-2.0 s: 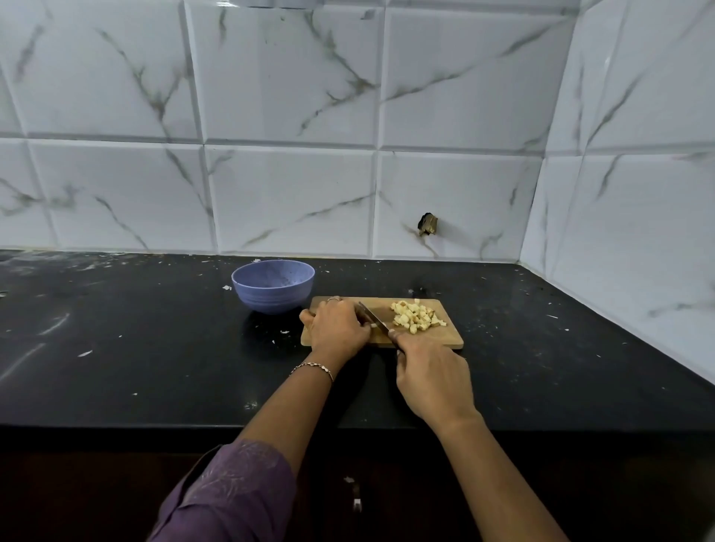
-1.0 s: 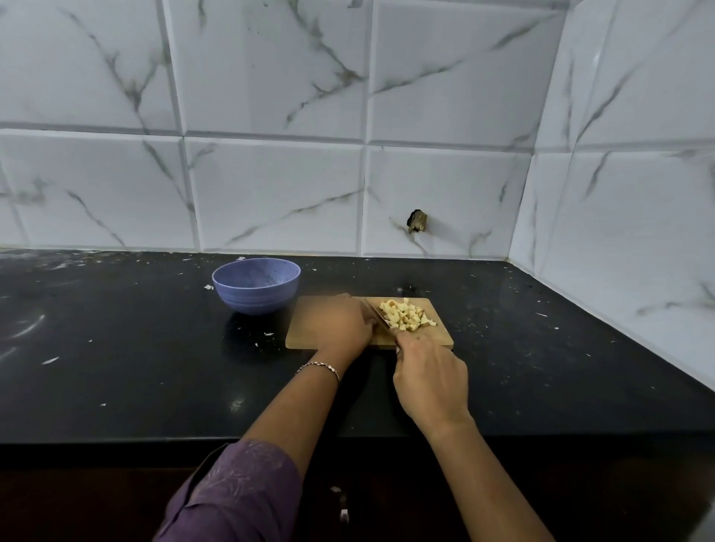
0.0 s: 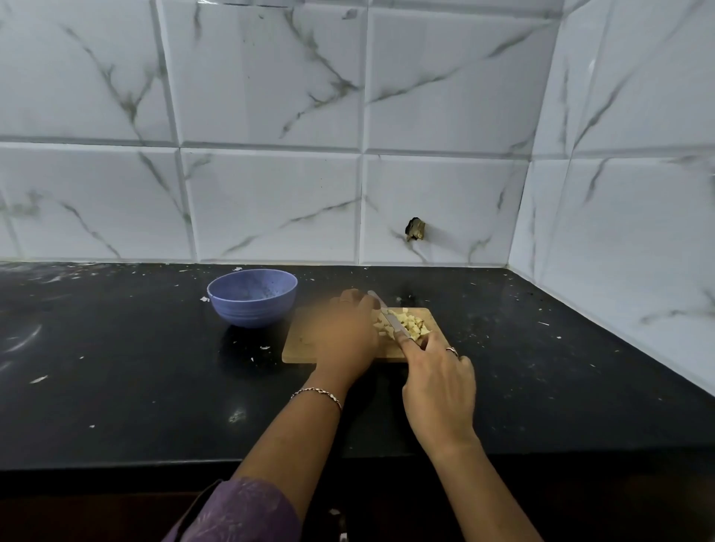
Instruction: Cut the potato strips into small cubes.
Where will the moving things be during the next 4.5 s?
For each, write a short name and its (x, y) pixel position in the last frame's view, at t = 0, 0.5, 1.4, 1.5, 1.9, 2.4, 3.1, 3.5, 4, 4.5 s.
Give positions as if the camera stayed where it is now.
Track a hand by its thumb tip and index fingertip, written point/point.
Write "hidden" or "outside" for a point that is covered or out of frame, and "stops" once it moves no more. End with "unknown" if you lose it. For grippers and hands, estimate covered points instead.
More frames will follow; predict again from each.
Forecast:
small kitchen knife with black handle: (397, 326) (396, 328) (383, 331) (383, 333) (376, 338) (376, 339) (376, 336) (377, 338) (389, 333) (396, 345)
left hand: (369, 319)/(375, 299) (387, 334)/(399, 304) (354, 332)/(345, 335) (355, 331)/(349, 336) (354, 330)/(352, 335) (358, 329)/(354, 333) (359, 329)/(356, 331) (360, 327)/(360, 328) (369, 327)/(373, 323) (333, 326)/(341, 298)
right hand: (416, 353)/(403, 311) (412, 355)/(402, 314) (400, 353)/(397, 318) (397, 352)/(396, 317) (389, 359)/(383, 329) (389, 355)/(385, 327) (389, 354)/(386, 323) (395, 357)/(386, 331) (401, 349)/(397, 323) (407, 364)/(401, 350)

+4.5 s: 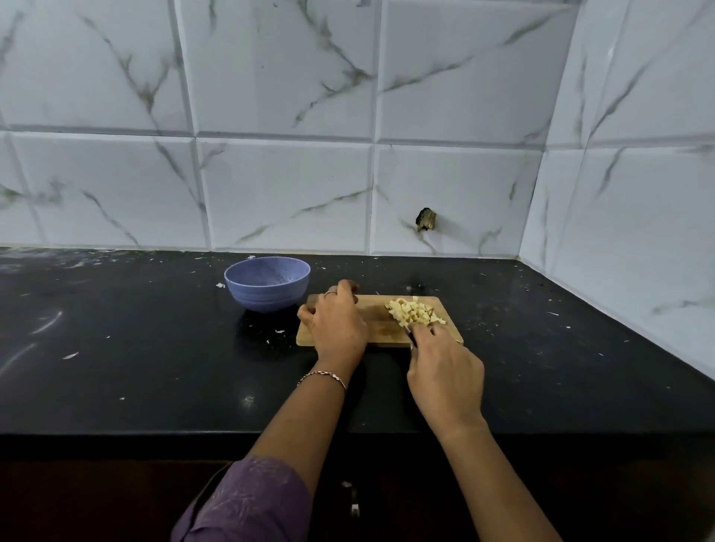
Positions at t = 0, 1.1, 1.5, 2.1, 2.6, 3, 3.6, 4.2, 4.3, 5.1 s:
small kitchen knife with black handle: (407, 330) (387, 301) (383, 298) (388, 304) (393, 303) (379, 315) (381, 328) (374, 327) (374, 327) (367, 330)
pale oval potato slice: hidden (343, 312) (345, 311) (353, 310) (370, 318) stops
left hand: (345, 312)/(353, 285) (308, 306)/(308, 289) (337, 308)/(337, 293) (352, 305)/(346, 298) (379, 316)/(370, 303) (355, 322)/(361, 317) (367, 338)/(355, 332) (368, 340)/(359, 338) (368, 340)/(359, 339) (369, 334)/(360, 340)
right hand: (418, 348)/(412, 335) (411, 336)/(409, 291) (404, 333)/(402, 295) (403, 324)/(404, 296) (401, 320)/(406, 294) (389, 327)/(386, 303) (393, 343)/(388, 316) (392, 343)/(379, 327) (392, 343)/(378, 329) (381, 351)/(370, 335)

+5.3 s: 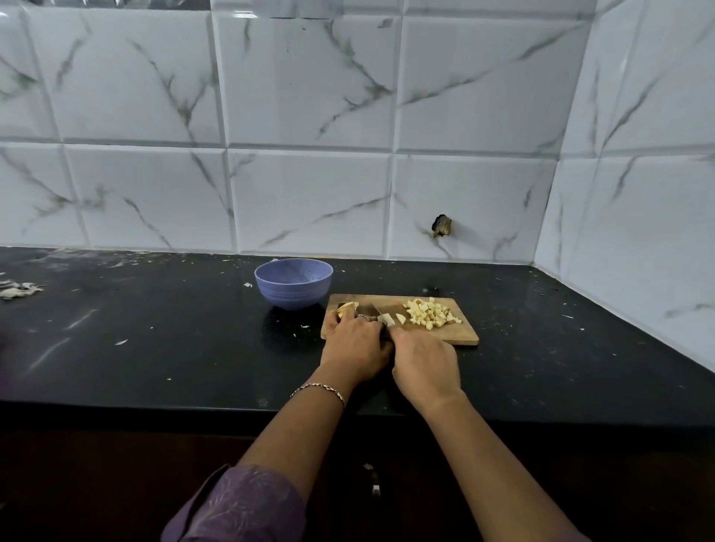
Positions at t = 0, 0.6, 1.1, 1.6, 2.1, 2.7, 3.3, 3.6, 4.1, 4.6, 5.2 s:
small kitchen knife with black handle: (387, 325) (388, 326) (391, 320) (388, 324) (383, 321) (380, 324) (404, 322) (406, 324) (392, 326) (414, 315) (425, 313)
left hand: (388, 329)/(380, 333) (389, 330)/(383, 332) (389, 337)/(380, 329) (387, 332)/(379, 332) (384, 328)/(379, 330) (383, 332)/(378, 328) (379, 331)/(369, 330) (379, 331)/(369, 329) (380, 331)/(368, 328) (386, 316)/(380, 316) (401, 310)/(386, 310)
right hand: (399, 338)/(388, 324) (402, 342)/(393, 331) (405, 336)/(397, 307) (403, 346)/(395, 312) (400, 338)/(387, 312) (399, 334)/(386, 322) (415, 338)/(411, 311) (417, 339)/(413, 314) (404, 344)/(396, 317) (421, 328)/(416, 304) (432, 321)/(430, 299)

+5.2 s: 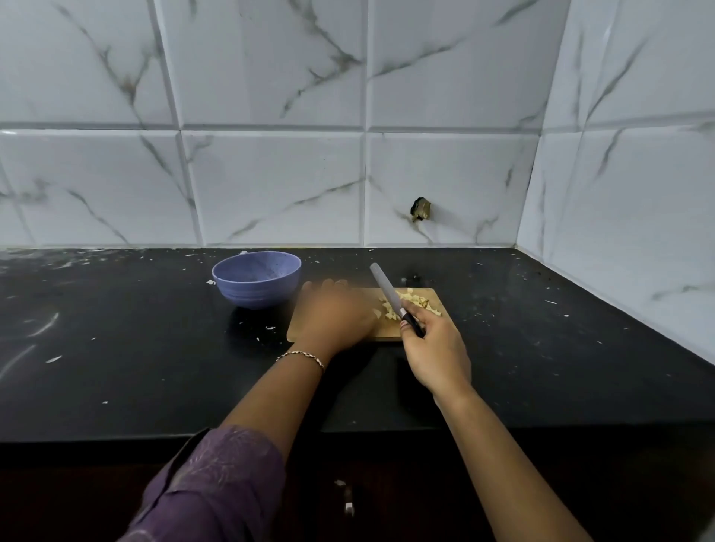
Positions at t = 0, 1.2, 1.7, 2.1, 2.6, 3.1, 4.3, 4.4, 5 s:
small kitchen knife with black handle: (400, 308) (383, 317) (385, 315) (376, 317) (373, 316) (370, 320) (365, 325) (364, 324) (383, 317)
left hand: (375, 305)/(360, 306) (373, 324)/(366, 321) (378, 328)/(369, 317) (381, 335)/(372, 321) (381, 333)/(373, 320) (339, 306)/(340, 295) (332, 299)/(329, 296) (335, 299)/(332, 298) (361, 309)/(363, 309)
right hand: (408, 317)/(405, 293) (396, 333)/(386, 311) (398, 330)/(388, 302) (388, 330)/(382, 303) (392, 334)/(378, 308) (384, 330)/(376, 307) (373, 332)/(365, 306) (374, 332)/(364, 307) (394, 326)/(389, 301)

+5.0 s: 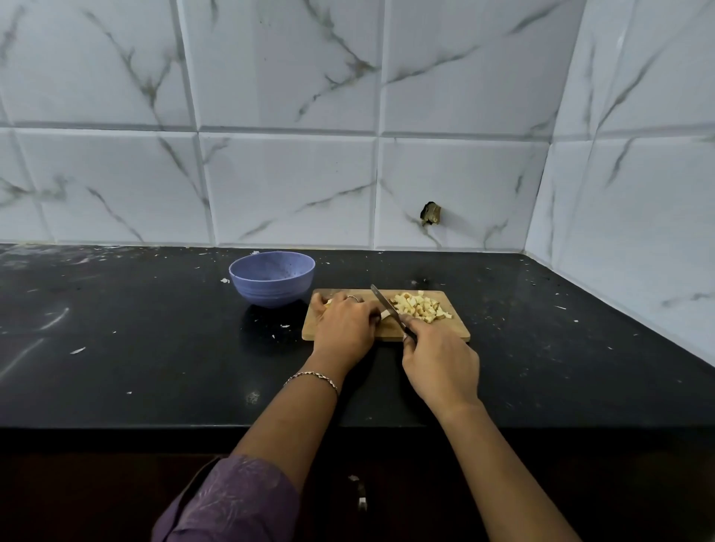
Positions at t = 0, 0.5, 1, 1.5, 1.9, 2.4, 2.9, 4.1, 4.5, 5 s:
left hand: (375, 309)/(376, 309) (378, 318)/(370, 319) (378, 317)/(369, 323) (378, 319)/(368, 325) (376, 316)/(368, 321) (349, 311)/(342, 307) (362, 312)/(349, 312) (368, 308)/(365, 308) (363, 308)/(361, 310) (352, 308)/(359, 305)
right hand: (408, 326)/(403, 302) (407, 329)/(398, 308) (410, 332)/(397, 306) (401, 335)/(387, 316) (405, 328)/(396, 305) (404, 329)/(395, 305) (404, 330)/(399, 303) (397, 329)/(392, 303) (400, 334)/(388, 303) (396, 327)/(392, 297)

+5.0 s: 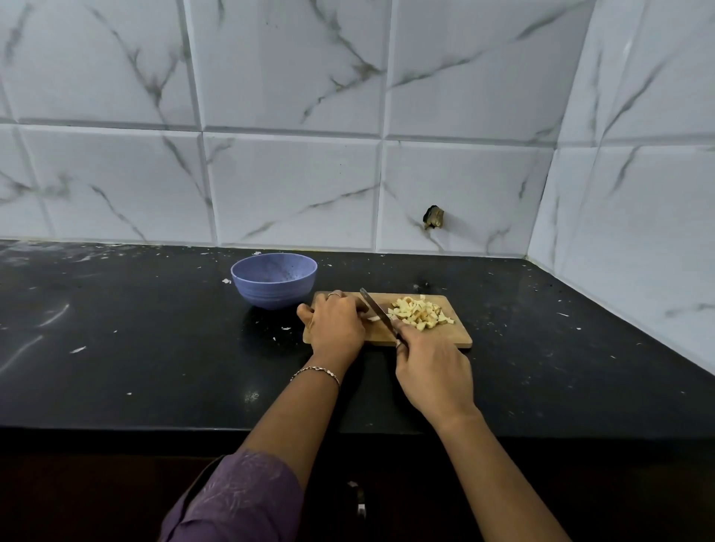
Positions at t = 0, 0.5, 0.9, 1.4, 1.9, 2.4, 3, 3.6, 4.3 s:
left hand: (354, 311)/(360, 309) (371, 310)/(364, 313) (352, 309)/(362, 300) (349, 315)/(337, 313) (359, 314)/(346, 316) (361, 311)/(359, 315) (363, 314)/(357, 316) (378, 318)/(381, 314) (299, 316)/(302, 306)
right hand: (397, 332)/(394, 302) (403, 340)/(385, 315) (396, 331)/(392, 302) (401, 335)/(394, 309) (398, 333)/(394, 305) (395, 340)/(385, 312) (389, 335)/(385, 309) (407, 337)/(398, 306) (393, 336)/(386, 303)

